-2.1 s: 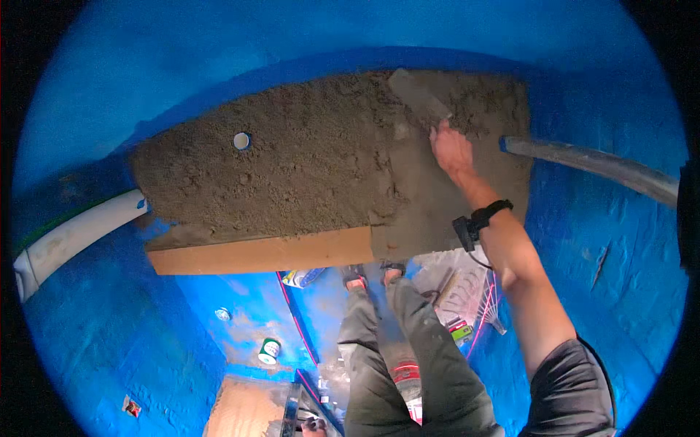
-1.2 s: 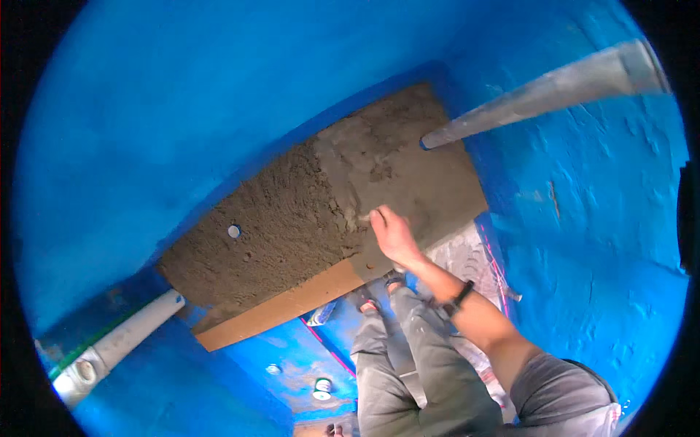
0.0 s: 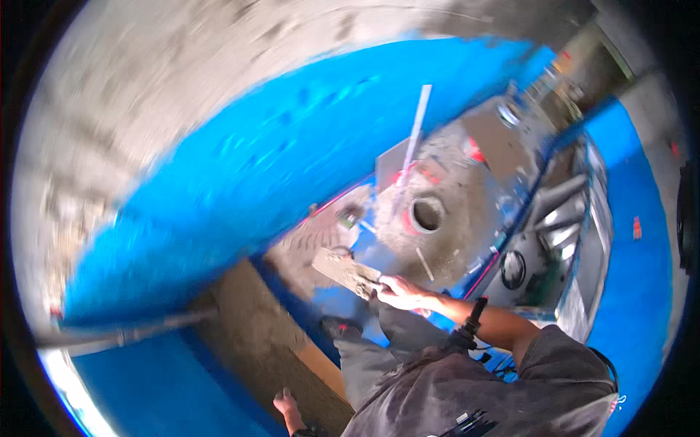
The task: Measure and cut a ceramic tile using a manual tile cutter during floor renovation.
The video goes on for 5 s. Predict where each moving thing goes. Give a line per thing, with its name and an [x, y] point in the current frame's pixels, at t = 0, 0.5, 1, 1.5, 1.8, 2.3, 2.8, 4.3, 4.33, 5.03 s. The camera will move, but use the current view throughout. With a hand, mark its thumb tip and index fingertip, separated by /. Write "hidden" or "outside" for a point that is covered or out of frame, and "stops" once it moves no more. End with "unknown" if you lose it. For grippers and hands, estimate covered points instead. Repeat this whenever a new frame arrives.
steel trowel with wooden handle: [350, 274] [429, 235] [200, 338] [181, 404] [248, 372] [411, 229] [507, 216] [482, 172] [482, 171] [474, 168]
left hand: [288, 387]/[291, 393] [302, 357]/[298, 359] [401, 426]/[402, 425] [444, 400]/[448, 399] [374, 418]/[379, 418] [411, 267]/[392, 257] [432, 231]/[421, 223] [472, 168]/[471, 173] [472, 169]/[470, 173] [451, 201]/[456, 208]
right hand: [384, 294]/[386, 289] [438, 259]/[438, 262] [308, 391]/[309, 383] [242, 413]/[246, 406] [323, 379]/[332, 373] [431, 280]/[438, 285] [503, 233]/[499, 240] [492, 184]/[492, 184] [490, 182]/[490, 183] [491, 177]/[490, 179]

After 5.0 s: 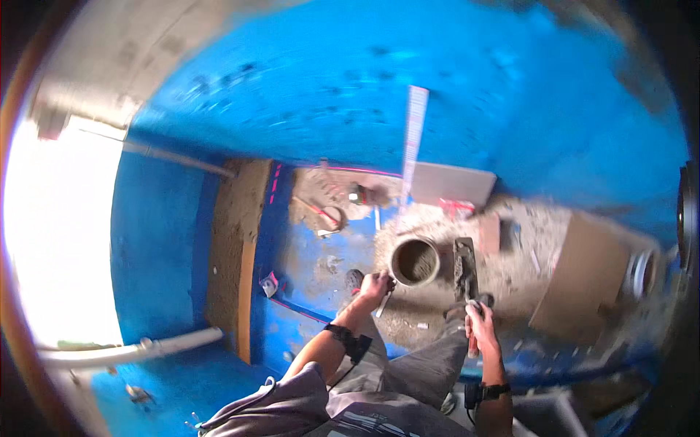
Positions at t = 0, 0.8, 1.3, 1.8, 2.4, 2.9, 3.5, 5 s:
steel trowel with wooden handle: [465, 271] [164, 222] [213, 242] [221, 280] [223, 241] [225, 224] [216, 215] [216, 239]
left hand: [388, 268]/[391, 281] [278, 374]/[279, 378] [274, 370]/[279, 371] [279, 378]/[284, 378] [260, 369]/[266, 369] [253, 367]/[260, 367] [249, 363]/[255, 366] [232, 347]/[239, 349]
right hand: [469, 306]/[468, 307] [175, 240]/[175, 234] [219, 247]/[222, 241] [221, 282]/[226, 282] [225, 247]/[230, 243] [230, 233]/[233, 227] [223, 218]/[225, 212] [217, 240]/[224, 236]

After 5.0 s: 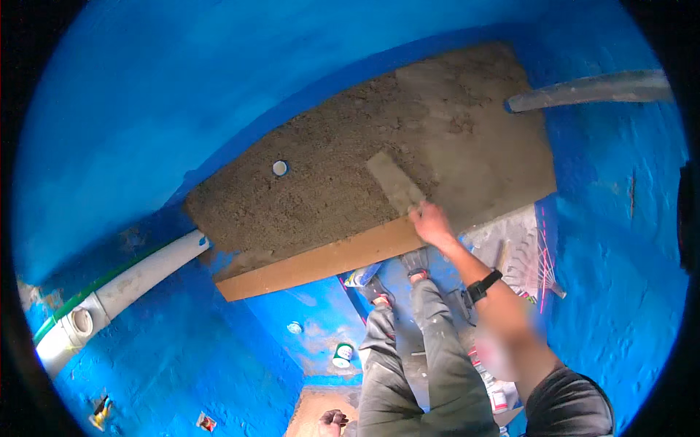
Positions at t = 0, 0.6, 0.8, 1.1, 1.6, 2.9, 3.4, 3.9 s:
steel trowel with wooden handle: [396, 184] [374, 144] [363, 137] [417, 160] [518, 330] outside outside outside
left hand: [337, 416]/[340, 413] [349, 423]/[351, 420] [351, 418]/[353, 416] [322, 415]/[325, 417] [249, 351]/[244, 359] [514, 381]/[520, 377] [495, 402]/[496, 399] [497, 431]/[497, 429]
right hand: [410, 209]/[418, 203] [379, 151]/[378, 163] [377, 147]/[385, 156] [431, 171]/[436, 177] [499, 361]/[500, 358] outside outside outside

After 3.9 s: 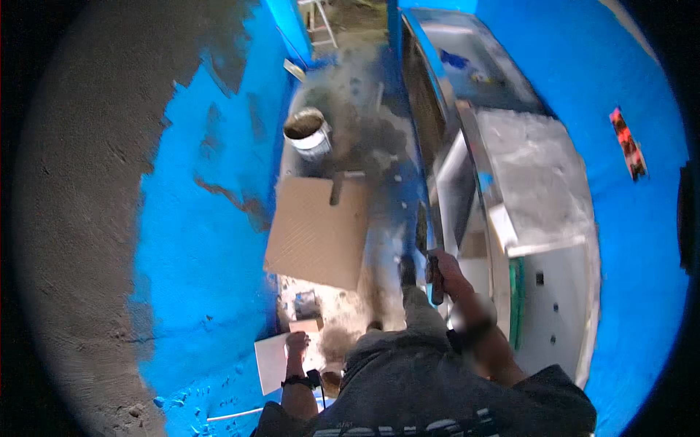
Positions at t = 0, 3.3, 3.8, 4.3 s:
steel trowel with wooden handle: [427, 246] [329, 125] [331, 137] [325, 131]
left hand: [304, 331]/[305, 333] [387, 222]/[389, 222] [317, 189]/[321, 191] [274, 156]/[278, 159]
right hand: [433, 254]/[430, 262] [344, 114]/[342, 113] [342, 131]/[344, 129] [334, 133]/[335, 134]

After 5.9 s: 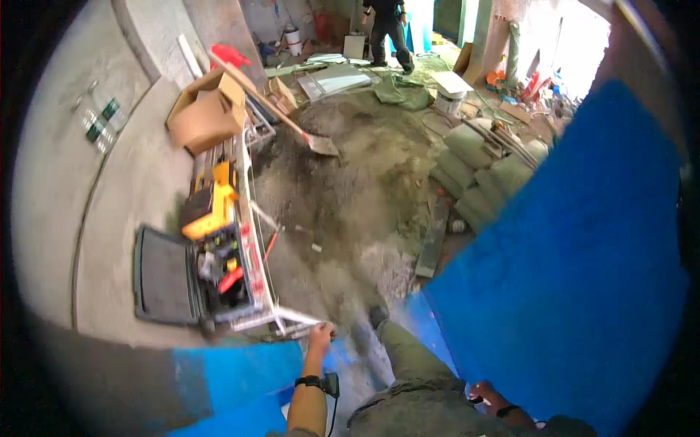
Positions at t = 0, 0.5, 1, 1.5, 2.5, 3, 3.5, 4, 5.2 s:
long narrow white tile strip: hidden hidden hidden hidden hidden hidden [325, 62] [331, 69] [335, 78]
left hand: [329, 328]/[329, 331] [297, 234]/[296, 238] [328, 122]/[327, 126] [327, 98]/[327, 99] [362, 60]/[362, 63] [359, 57]/[360, 59] [352, 80]/[352, 83] [347, 77]/[346, 79] [339, 73]/[339, 74]
right hand: [468, 392]/[466, 393] [422, 324]/[422, 326] [423, 196]/[427, 202] [427, 76]/[431, 80] [402, 43]/[404, 44] [356, 37]/[355, 39] [333, 63]/[333, 61] [343, 67]/[342, 66] [352, 70]/[350, 71]

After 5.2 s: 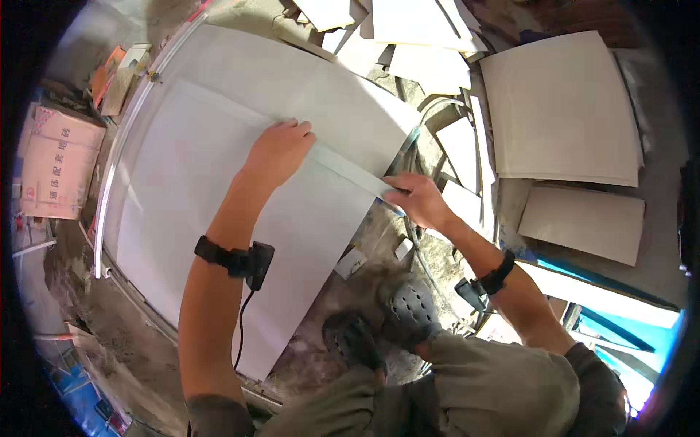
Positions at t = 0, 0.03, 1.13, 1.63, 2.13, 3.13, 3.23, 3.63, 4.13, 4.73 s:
long narrow white tile strip: [287, 133] [288, 134] outside [445, 0] stops
left hand: [301, 145]/[303, 143] [300, 146]/[303, 142] [243, 256]/[227, 240] [233, 352]/[218, 354] [238, 352]/[222, 354] [243, 346]/[223, 350] [243, 346]/[224, 350] [244, 344]/[223, 346] [241, 349]/[221, 350] [245, 345]/[227, 349]
right hand: [389, 197]/[385, 183] [388, 198]/[384, 184] [466, 75]/[482, 70] [361, 110]/[362, 112] [227, 112]/[215, 105] [366, 138]/[381, 137] [365, 140]/[381, 137] [371, 136]/[383, 132] [378, 152]/[393, 149] [380, 143]/[395, 144]

